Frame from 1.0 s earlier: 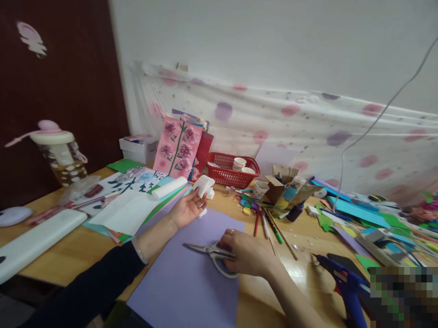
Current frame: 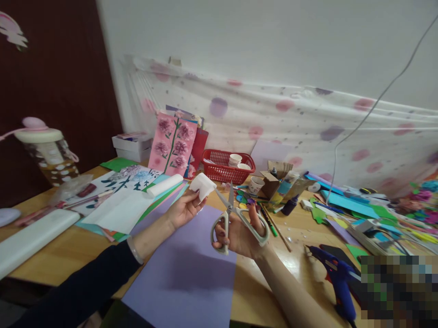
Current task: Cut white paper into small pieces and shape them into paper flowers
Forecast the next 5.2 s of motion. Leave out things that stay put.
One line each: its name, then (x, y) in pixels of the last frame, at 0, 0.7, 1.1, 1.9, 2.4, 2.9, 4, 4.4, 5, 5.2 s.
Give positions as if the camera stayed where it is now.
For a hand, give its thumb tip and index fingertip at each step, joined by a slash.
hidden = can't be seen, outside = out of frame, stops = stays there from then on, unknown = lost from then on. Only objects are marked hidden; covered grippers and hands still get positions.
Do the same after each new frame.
grey-handled scissors: (231, 211) (231, 209) (227, 208) (225, 210) (225, 212) (228, 212) (224, 218) (203, 248) stops
small folded white paper: (203, 186) (212, 192) (210, 191) (209, 190) (211, 195) (214, 199) (205, 187) (215, 205) (220, 210) (218, 212)
left hand: (198, 194)/(195, 187) (207, 198)/(204, 190) (205, 196)/(193, 191) (203, 199)/(205, 192) (208, 204)/(206, 198) (211, 208)/(210, 200) (198, 196)/(199, 182) (207, 211)/(213, 199) (213, 212)/(212, 194) (211, 211)/(212, 204)
right hand: (250, 203)/(226, 222) (246, 204)/(230, 221) (237, 206)/(225, 221) (226, 210)/(224, 228) (230, 211)/(222, 225) (235, 208)/(223, 224) (219, 222)/(229, 221) (216, 231)/(213, 240) (222, 214)/(219, 215) (226, 214)/(223, 209)

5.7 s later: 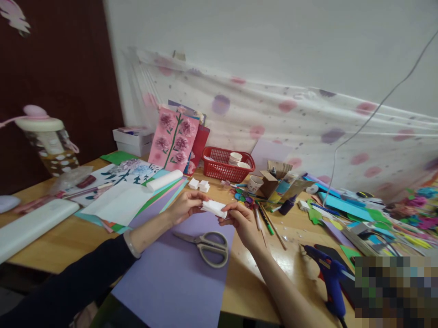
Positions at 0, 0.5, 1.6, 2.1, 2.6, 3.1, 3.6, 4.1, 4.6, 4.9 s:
grey-handled scissors: (201, 241) (201, 241) (198, 242) (230, 212) (224, 209) (223, 211) (223, 211) (220, 209) stops
small folded white paper: (215, 209) (215, 203) (196, 182) (194, 179) (197, 186) (197, 187) (200, 188) (208, 194) stops
left hand: (206, 203)/(206, 201) (209, 200)/(208, 195) (192, 189)/(192, 182) (190, 183)/(192, 180) (194, 190)/(195, 185) (194, 192)/(194, 188) (197, 192)/(196, 188) (205, 198)/(195, 198) (204, 199)/(192, 198) (202, 197)/(190, 195)
right hand: (228, 210)/(225, 211) (227, 212)/(221, 211) (211, 255)/(209, 243) (231, 216)/(235, 218) (235, 204)/(219, 226) (229, 206)/(221, 224) (229, 203)/(220, 224) (229, 203)/(216, 220) (229, 204)/(215, 224) (224, 207)/(214, 228)

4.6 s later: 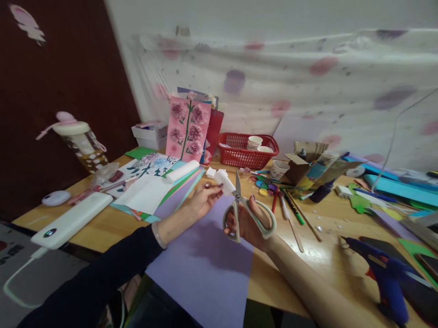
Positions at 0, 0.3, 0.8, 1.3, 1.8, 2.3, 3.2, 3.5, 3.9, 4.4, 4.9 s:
grey-handled scissors: (240, 200) (237, 200) (237, 199) (239, 200) (238, 202) (240, 202) (248, 192) (243, 206) (232, 230) stops
small folded white paper: (227, 184) (225, 182) (225, 182) (227, 183) (225, 183) (226, 183) (227, 184) (218, 175) (234, 195) (240, 202) (237, 201)
left hand: (222, 188)/(210, 188) (220, 186)/(208, 185) (221, 188)/(209, 186) (224, 190)/(212, 188) (221, 187)/(209, 185) (224, 189)/(211, 186) (225, 189)/(210, 185) (216, 180)/(204, 178) (230, 199)/(216, 190) (236, 208)/(230, 198) (241, 210)/(233, 193)
right hand: (251, 193)/(235, 214) (244, 197)/(235, 218) (245, 197)/(233, 217) (249, 195)/(236, 216) (240, 195)/(236, 222) (247, 195)/(234, 218) (246, 192)/(242, 211) (243, 210)/(251, 212) (238, 207)/(233, 198) (235, 212)/(230, 209) (237, 212)/(227, 204)

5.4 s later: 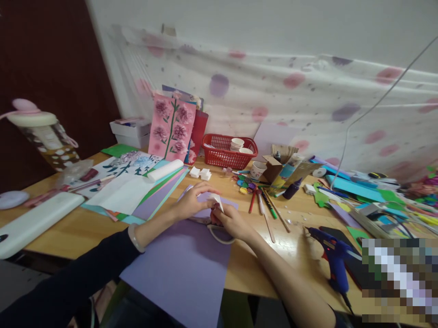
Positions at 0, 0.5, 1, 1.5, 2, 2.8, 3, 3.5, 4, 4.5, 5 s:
grey-handled scissors: (211, 225) (211, 225) (211, 225) (211, 225) (211, 225) (211, 225) (211, 225) (211, 225) (211, 225) (209, 223) (213, 214)
small folded white paper: (216, 201) (212, 212) (214, 205) (219, 195) (217, 193) (217, 193) (218, 193) (215, 192) (215, 193) (195, 167) (186, 161)
left hand: (218, 203)/(220, 195) (216, 196)/(215, 199) (216, 198)/(215, 199) (218, 199)/(216, 194) (215, 198)/(215, 194) (209, 190)/(213, 189) (214, 196)/(216, 193) (213, 196)/(213, 190) (215, 197)/(212, 192) (193, 174)/(192, 169) (185, 169)/(184, 163)
right hand: (213, 208)/(214, 222) (211, 207)/(205, 220) (214, 202)/(207, 212) (219, 197)/(210, 202) (220, 197)/(220, 193) (225, 198)/(221, 196) (225, 199)/(219, 197) (223, 203)/(213, 201) (219, 198)/(219, 197) (223, 229)/(224, 222) unknown

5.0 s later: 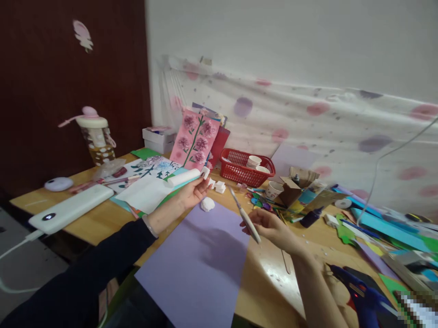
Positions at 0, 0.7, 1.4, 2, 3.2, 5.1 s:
grey-handled scissors: (228, 228) (238, 210) (238, 209) (239, 211) (222, 223) (219, 227)
small folded white paper: (206, 172) (215, 187) (216, 186) (225, 195) (207, 176) (212, 182)
left hand: (204, 179)/(204, 174) (212, 190)/(216, 188) (212, 191)/(215, 187) (222, 198)/(223, 198) (205, 178)/(206, 175) (212, 166)/(215, 161)

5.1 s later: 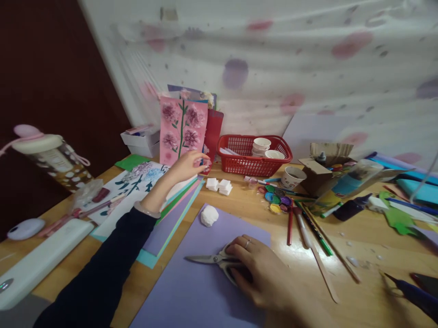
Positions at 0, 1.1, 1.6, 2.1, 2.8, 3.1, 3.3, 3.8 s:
large white tissue sheet: (120, 217) (120, 217) (120, 217) (149, 228) (227, 258) (236, 244) (235, 237) (234, 253)
left hand: (207, 167)/(210, 160) (214, 193)/(223, 178) (166, 183)/(172, 174) unknown
right hand: (237, 272)/(226, 262) (235, 269)/(223, 252) (238, 262)/(227, 254) (235, 257)/(229, 252) (245, 241)/(238, 231) (248, 232)/(244, 224) (255, 234)/(250, 222) (264, 233)/(264, 229)

